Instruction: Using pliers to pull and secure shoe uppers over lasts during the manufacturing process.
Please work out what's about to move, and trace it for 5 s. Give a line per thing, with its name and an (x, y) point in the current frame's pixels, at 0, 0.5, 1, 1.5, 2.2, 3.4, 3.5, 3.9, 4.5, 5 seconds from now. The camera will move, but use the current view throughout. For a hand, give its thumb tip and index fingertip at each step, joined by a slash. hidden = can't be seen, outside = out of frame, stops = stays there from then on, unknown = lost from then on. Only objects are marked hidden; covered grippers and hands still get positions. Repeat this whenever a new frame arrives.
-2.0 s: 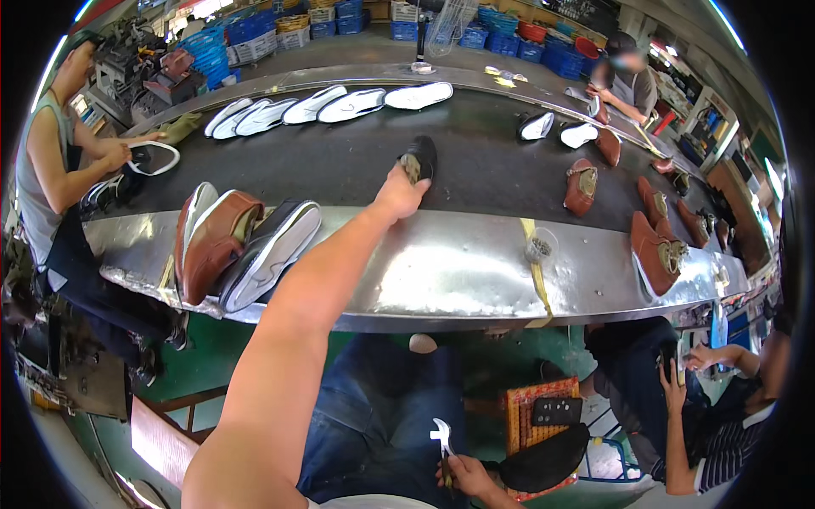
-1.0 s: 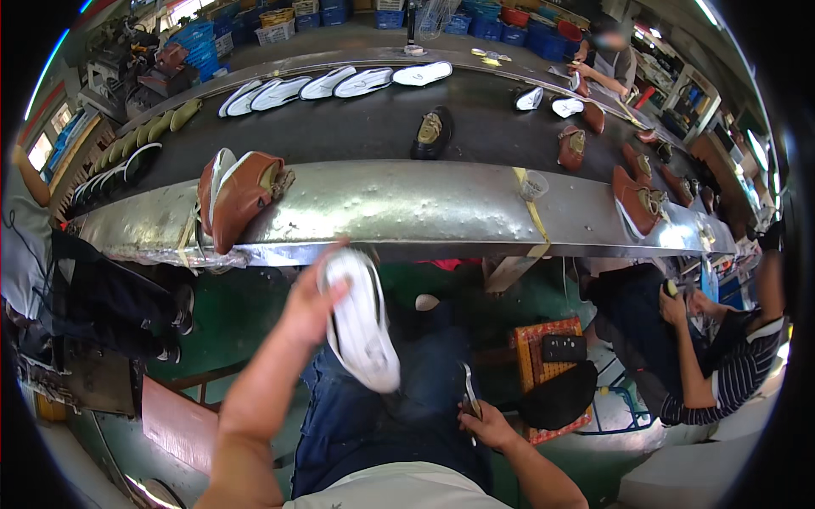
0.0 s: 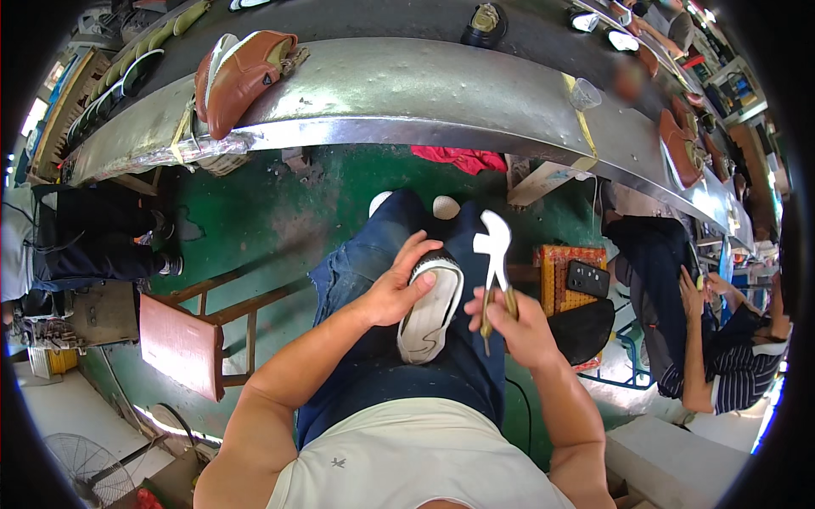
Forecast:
metal lasting pliers: (494, 274) (467, 303) (455, 299) (457, 277) (460, 323) (464, 279) (456, 300) (504, 319) (452, 298) (497, 333)
black shoe on a last: (429, 307) (423, 304) (420, 305) (425, 303) (448, 301) (439, 295) (442, 296) (437, 278) (408, 284) (433, 306)
left hand: (431, 278)/(437, 246) (424, 267)/(427, 237) (420, 260)/(423, 240) (421, 268)/(424, 240) (424, 320)/(422, 282) (427, 315)/(413, 281) (427, 319)/(408, 282) (413, 300)/(412, 250) (395, 242)/(380, 235) (456, 230)/(441, 246)
right hand: (488, 305)/(475, 297) (467, 320)/(457, 327) (462, 323)/(467, 312) (456, 296)/(467, 303) (483, 346)/(485, 319) (466, 305)/(476, 311) (464, 316)/(474, 321) (507, 331)/(492, 340) (464, 317)/(461, 317) (492, 361)/(492, 355)

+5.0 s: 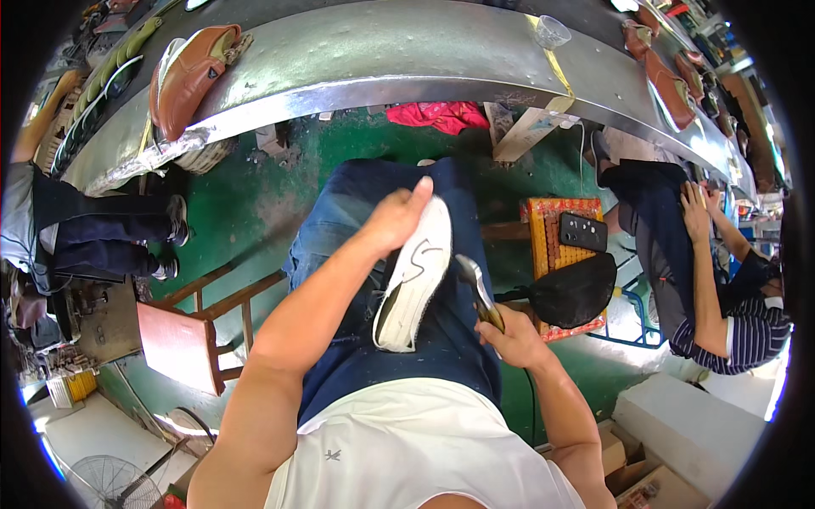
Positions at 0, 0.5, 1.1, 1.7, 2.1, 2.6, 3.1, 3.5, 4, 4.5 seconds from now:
metal lasting pliers: (483, 298) (443, 291) (459, 277) (479, 271) (452, 262) (478, 285) (468, 287) (462, 272) (470, 247) (456, 277)
black shoe on a last: (414, 275) (421, 281) (425, 275) (426, 273) (429, 275) (413, 270) (377, 80) outside outside outside
left hand: (423, 191)/(414, 210) (398, 279)/(397, 260) (421, 286)/(401, 244) (422, 282)/(433, 250) (421, 294)/(401, 248) (404, 292)/(397, 248) (340, 76)/(401, 77) outside (341, 4)/outside (203, 109)/(162, 102)
right hand: (479, 329)/(480, 322) (469, 314)/(471, 298) (469, 303)/(468, 296) (474, 291)/(470, 301) (458, 274)/(472, 284) (477, 299)/(470, 313) (469, 289)/(465, 304) (472, 277)/(463, 295) (481, 249)/(469, 270) (467, 281)/(455, 300)

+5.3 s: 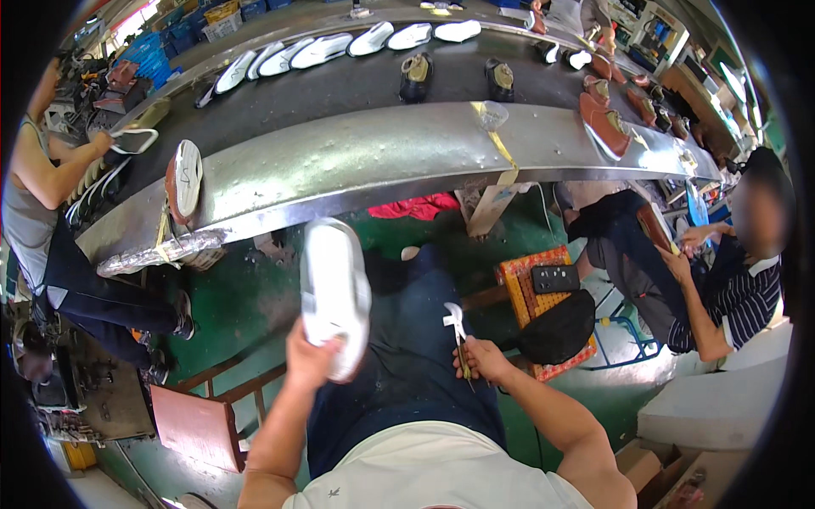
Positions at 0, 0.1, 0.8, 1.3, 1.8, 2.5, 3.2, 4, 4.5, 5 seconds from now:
metal lasting pliers: (460, 338) (465, 336) (435, 341) (397, 341) (388, 334) (385, 300) (466, 335) (434, 365) (455, 353) (459, 328)
brown shoe on a last: (335, 296) (391, 327) (390, 334) (361, 352) (359, 348) (358, 338) (417, 350) (423, 344) (427, 339) (428, 340)
left hand: (335, 334)/(316, 304) (388, 366)/(362, 331) (386, 305)/(381, 276) (351, 330)/(343, 296) (345, 320)/(345, 292) (343, 324)/(339, 298) (403, 379)/(405, 336) (390, 340)/(399, 336) (409, 349)/(402, 329) (420, 361)/(431, 334)
right hand: (468, 336)/(456, 354) (472, 337)/(459, 355) (441, 368)/(435, 357) (406, 363)/(403, 367) (404, 357)/(406, 344) (377, 336)/(391, 324) (455, 364)/(458, 354) (449, 380)/(451, 369) (472, 367)/(468, 350) (468, 351)/(471, 343)

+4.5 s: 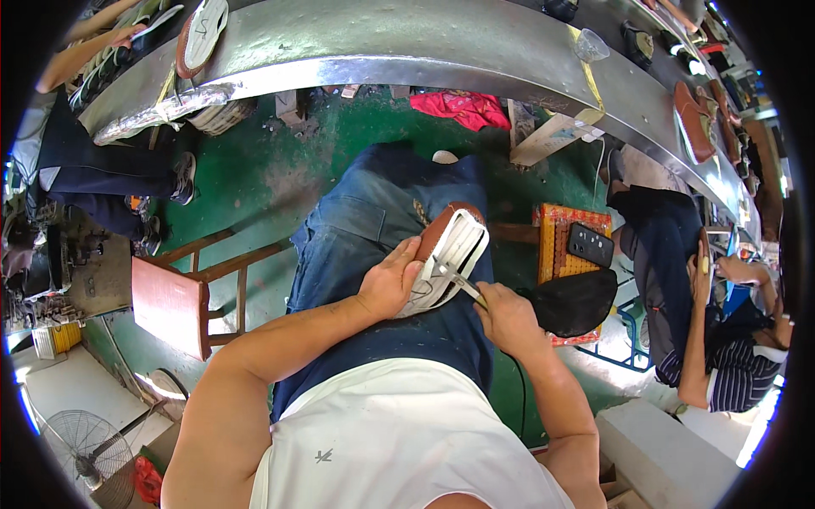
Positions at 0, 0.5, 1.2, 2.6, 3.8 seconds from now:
metal lasting pliers: (466, 286) (481, 261) (490, 279) (456, 282) (470, 240)
left hand: (417, 265)/(415, 239) (425, 283)/(447, 256) (395, 303)/(408, 236) (426, 261)/(420, 228) (426, 272)/(443, 239)
right hand: (479, 309)/(482, 288) (483, 291)/(488, 283) (488, 301)/(483, 307) (461, 304)/(468, 287) (477, 255)/(482, 277)

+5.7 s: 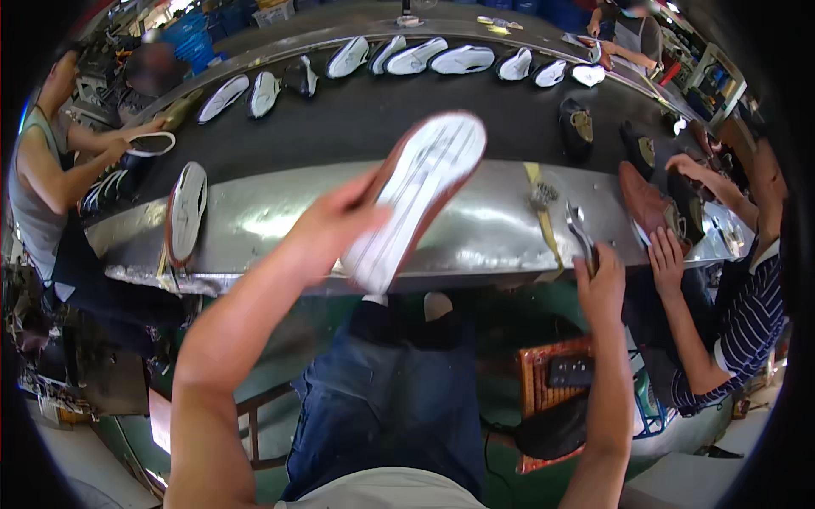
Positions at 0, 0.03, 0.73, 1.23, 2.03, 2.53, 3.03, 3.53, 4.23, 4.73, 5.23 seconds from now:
metal lasting pliers: (582, 238) (583, 225) (589, 225) (590, 225) (483, 330) (438, 410) (464, 414) (411, 445) (375, 414) (370, 421) (400, 394)
brown shoe on a last: (415, 200) (427, 172) (476, 111) stops
brown shoe on a last: (186, 213) (186, 213) (186, 213) (186, 213) (176, 209) (161, 327) (399, 421) (368, 435) (347, 429) (346, 424) (356, 419)
black shoe with white underside: (416, 56) (416, 56) (416, 56) (410, 68) (235, 234) stops
black shoe with white underside: (387, 55) (387, 55) (387, 55) (381, 61) (198, 232) stops
left hand: (381, 241)/(384, 201) (406, 190)/(408, 160) (404, 67)/(380, 60) (394, 82)/(368, 86) (174, 222)/(160, 230) (184, 372)/(175, 336) (411, 414)/(397, 372) (369, 423)/(368, 379) (331, 401)/(332, 378) (331, 394)/(333, 370) (337, 418)/(334, 397)
right hand: (567, 279)/(585, 261) (575, 258)/(591, 242) (586, 244)/(601, 229) (586, 245)/(599, 231) (472, 360)/(488, 340) (426, 434)/(438, 423) (451, 441)/(452, 429) (411, 474)/(405, 461) (377, 435)/(381, 423) (370, 454)/(378, 443) (381, 424)/(399, 415)

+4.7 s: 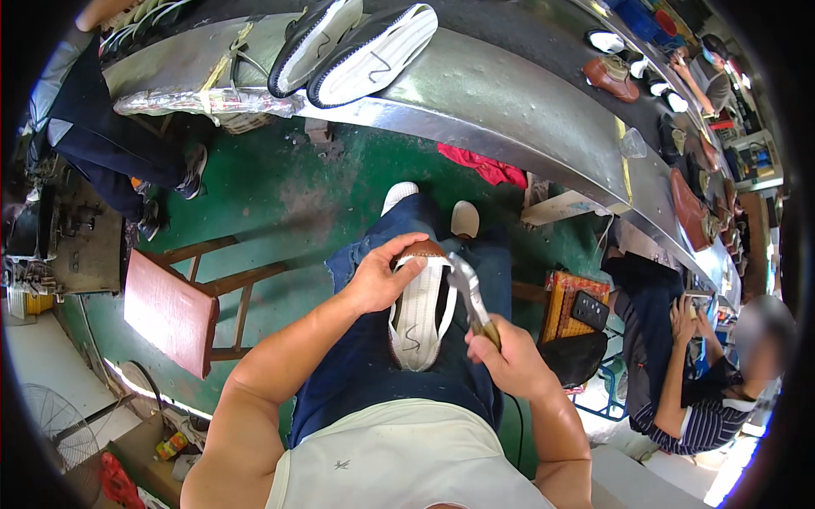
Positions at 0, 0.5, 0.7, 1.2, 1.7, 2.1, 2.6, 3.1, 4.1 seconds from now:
metal lasting pliers: (474, 300) (486, 283) (474, 288) (527, 349) (500, 370) (494, 370) (483, 341) (488, 315) (496, 316)
brown shoe on a last: (422, 305) (425, 303) (432, 304) (475, 325) (475, 329) (467, 323) stops
left hand: (422, 265)/(427, 239) (409, 298)/(405, 273) (409, 305)/(412, 274) (471, 333)/(479, 289) (478, 292)/(468, 291) (453, 242)/(444, 252) (439, 296)/(451, 304) (448, 300)/(453, 287) (440, 335)/(437, 300)
right hand: (469, 339)/(470, 330) (463, 312)/(472, 307) (451, 320)/(460, 316) (518, 376)/(521, 366) (506, 392)/(513, 370) (502, 393)/(507, 372) (492, 371)/(497, 356) (497, 348)/(505, 326) (496, 340)/(498, 337)

